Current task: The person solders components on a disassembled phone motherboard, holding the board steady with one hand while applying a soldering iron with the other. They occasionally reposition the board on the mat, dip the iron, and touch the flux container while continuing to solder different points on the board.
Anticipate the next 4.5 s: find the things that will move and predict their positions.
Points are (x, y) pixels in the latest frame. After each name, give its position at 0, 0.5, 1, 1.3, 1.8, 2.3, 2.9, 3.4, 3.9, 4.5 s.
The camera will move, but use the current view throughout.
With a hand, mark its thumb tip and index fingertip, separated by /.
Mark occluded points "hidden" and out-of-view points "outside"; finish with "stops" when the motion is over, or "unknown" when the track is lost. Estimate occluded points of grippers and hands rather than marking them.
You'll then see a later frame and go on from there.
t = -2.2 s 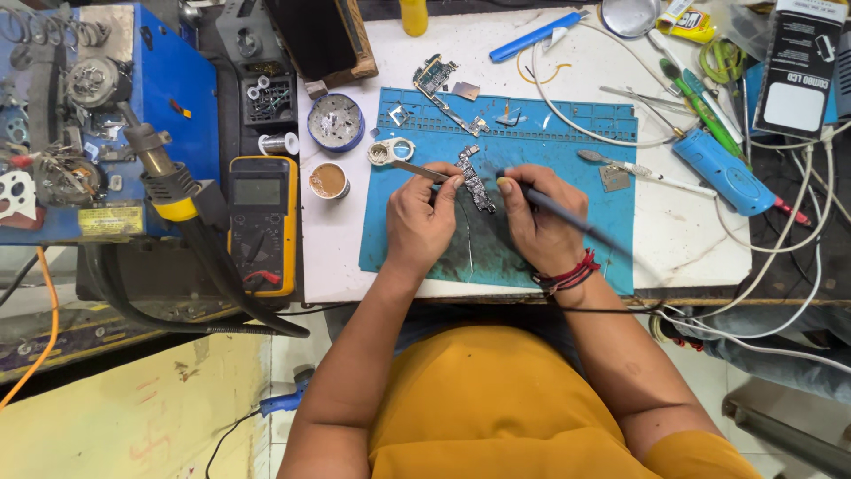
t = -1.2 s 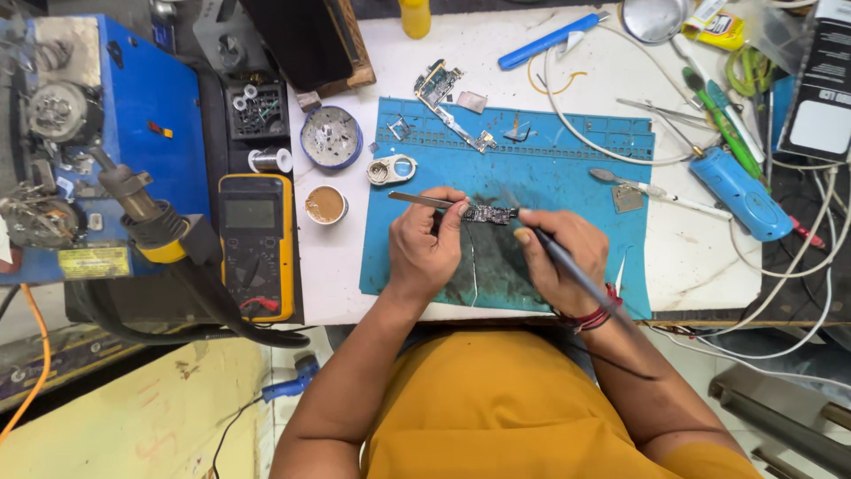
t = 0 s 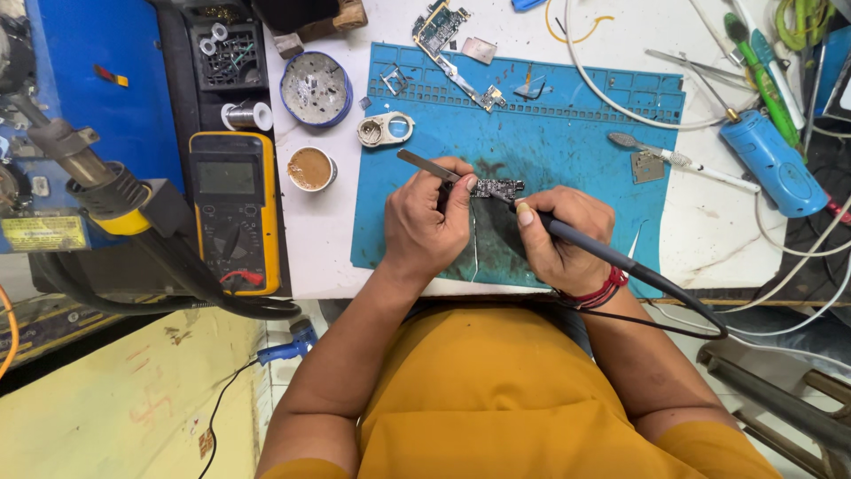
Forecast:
metal tweezers: (433, 169) (435, 169) (433, 170) (435, 170) (435, 170) (435, 174) (438, 175) (434, 176) (431, 175) (431, 146)
left hand: (469, 175)/(464, 171) (468, 175)/(464, 171) (469, 177)/(465, 172) (469, 177)/(465, 173) (471, 178)/(467, 173) (474, 180)/(468, 177) (474, 178)/(470, 176) (469, 180)/(467, 178) (468, 180)/(466, 178) (471, 158)/(462, 139)

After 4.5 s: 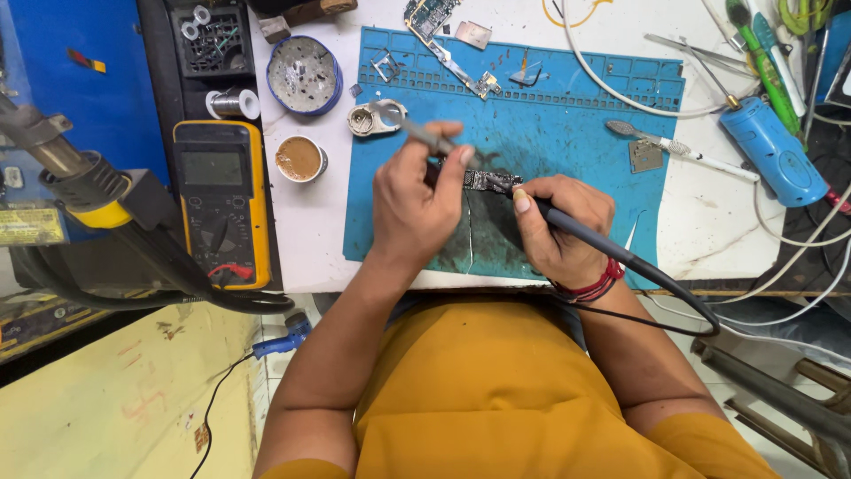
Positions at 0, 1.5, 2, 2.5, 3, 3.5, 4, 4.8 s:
metal tweezers: (423, 136) (435, 110) stops
white paper cup of tea: (300, 160) (293, 166) (413, 255) hidden hidden hidden hidden (314, 190)
left hand: (465, 148)/(455, 128) (323, 173)/(271, 143) (437, 285)/(403, 212) outside/(592, 461) outside outside outside (352, 204)/(297, 161)

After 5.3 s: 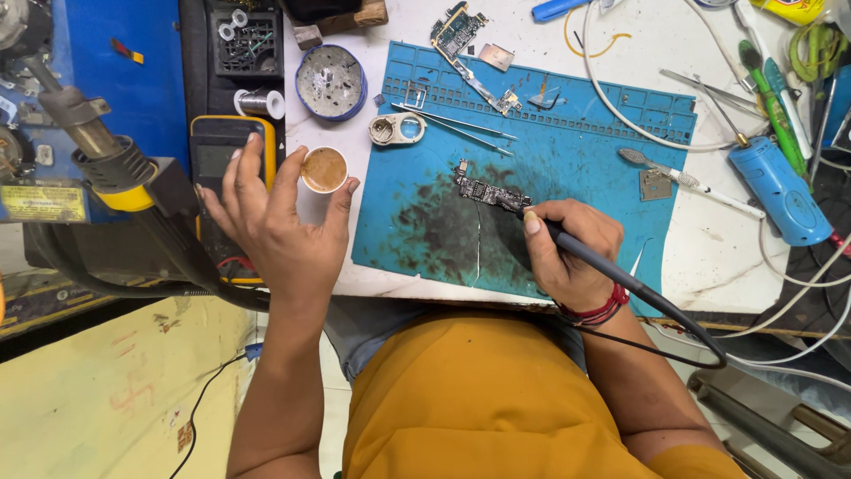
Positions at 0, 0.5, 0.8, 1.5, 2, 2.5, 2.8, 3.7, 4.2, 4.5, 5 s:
small black phone motherboard: (489, 194) (489, 194) (496, 196) (496, 211) (497, 210) (498, 204) (499, 202) (498, 204) (499, 204) (504, 196) (504, 196)
left hand: (354, 186)/(308, 156) (408, 215)/(374, 181) (472, 216)/(482, 170) (490, 238)/(497, 177) (504, 238)/(492, 167) (505, 239)/(491, 167) (506, 238)/(490, 167) (506, 237)/(489, 166) (483, 215)/(489, 173) (486, 213)/(487, 173) (491, 214)/(492, 173)
right hand: (532, 213)/(535, 215) (541, 211)/(544, 207) (540, 208)/(558, 195) (543, 217)/(549, 226) (535, 216)/(540, 218) (534, 216)/(539, 219) (533, 214)/(539, 220) (531, 217)/(536, 219) (547, 217)/(550, 213) (546, 218)/(548, 224) (538, 213)/(544, 220)

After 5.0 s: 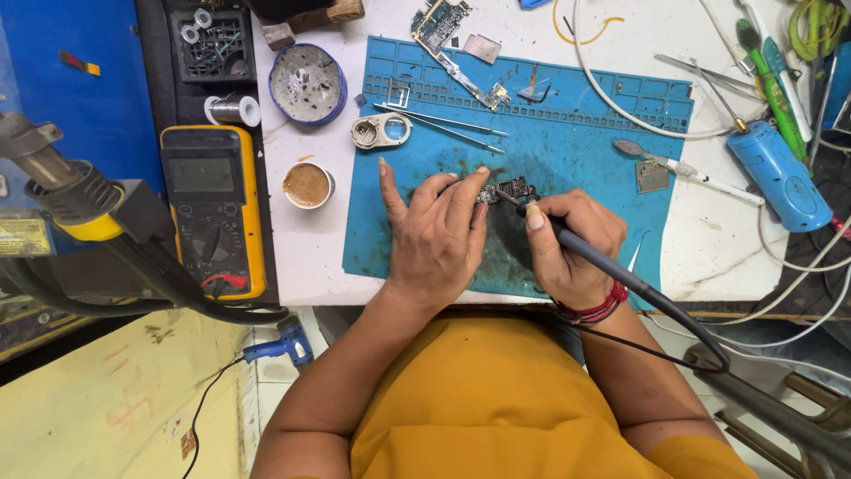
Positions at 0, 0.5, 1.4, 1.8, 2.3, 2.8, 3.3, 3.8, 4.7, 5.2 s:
left hand: (484, 209)/(483, 168) (484, 210)/(483, 171) (484, 210)/(485, 171) (484, 209)/(485, 170) (484, 209)/(485, 170) (484, 210)/(485, 171) (481, 215)/(490, 200) (485, 210)/(482, 162) (484, 209)/(484, 172) (484, 208)/(484, 171)

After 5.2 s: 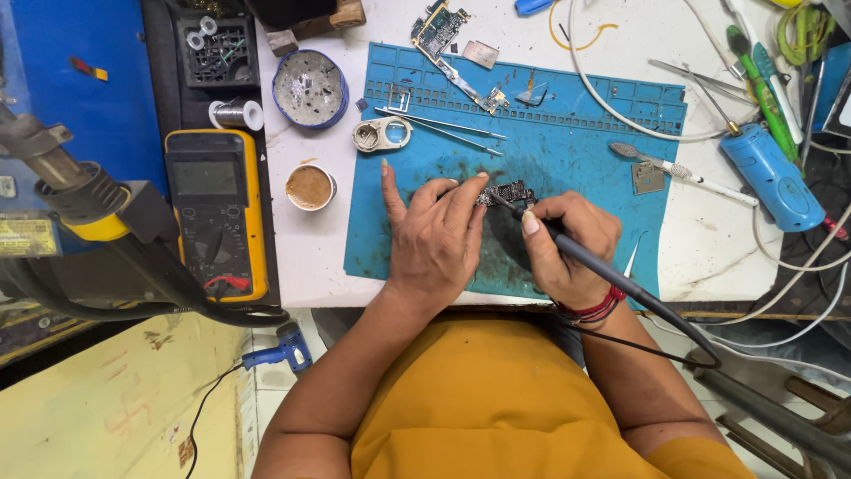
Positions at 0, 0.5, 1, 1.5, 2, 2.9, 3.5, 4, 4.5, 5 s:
dark grey soldering iron: (576, 251) (573, 249) (576, 248) (585, 241) (579, 240) (574, 239) (564, 230) (595, 243) (588, 242) (588, 242)
left hand: (483, 212)/(483, 175) (482, 211)/(481, 174) (483, 211)/(484, 174) (482, 210)/(482, 176) (483, 211)/(483, 175) (482, 211)/(484, 177) (477, 209)/(480, 172) (503, 231)/(492, 169) stops
right hand: (529, 212)/(537, 215) (527, 211)/(532, 213) (530, 207)/(538, 209) (528, 207)/(538, 207) (525, 206)/(534, 208) (520, 206)/(531, 200) (526, 204)/(539, 185) (554, 213)/(552, 218) (545, 209)/(547, 212) (543, 210)/(545, 213)

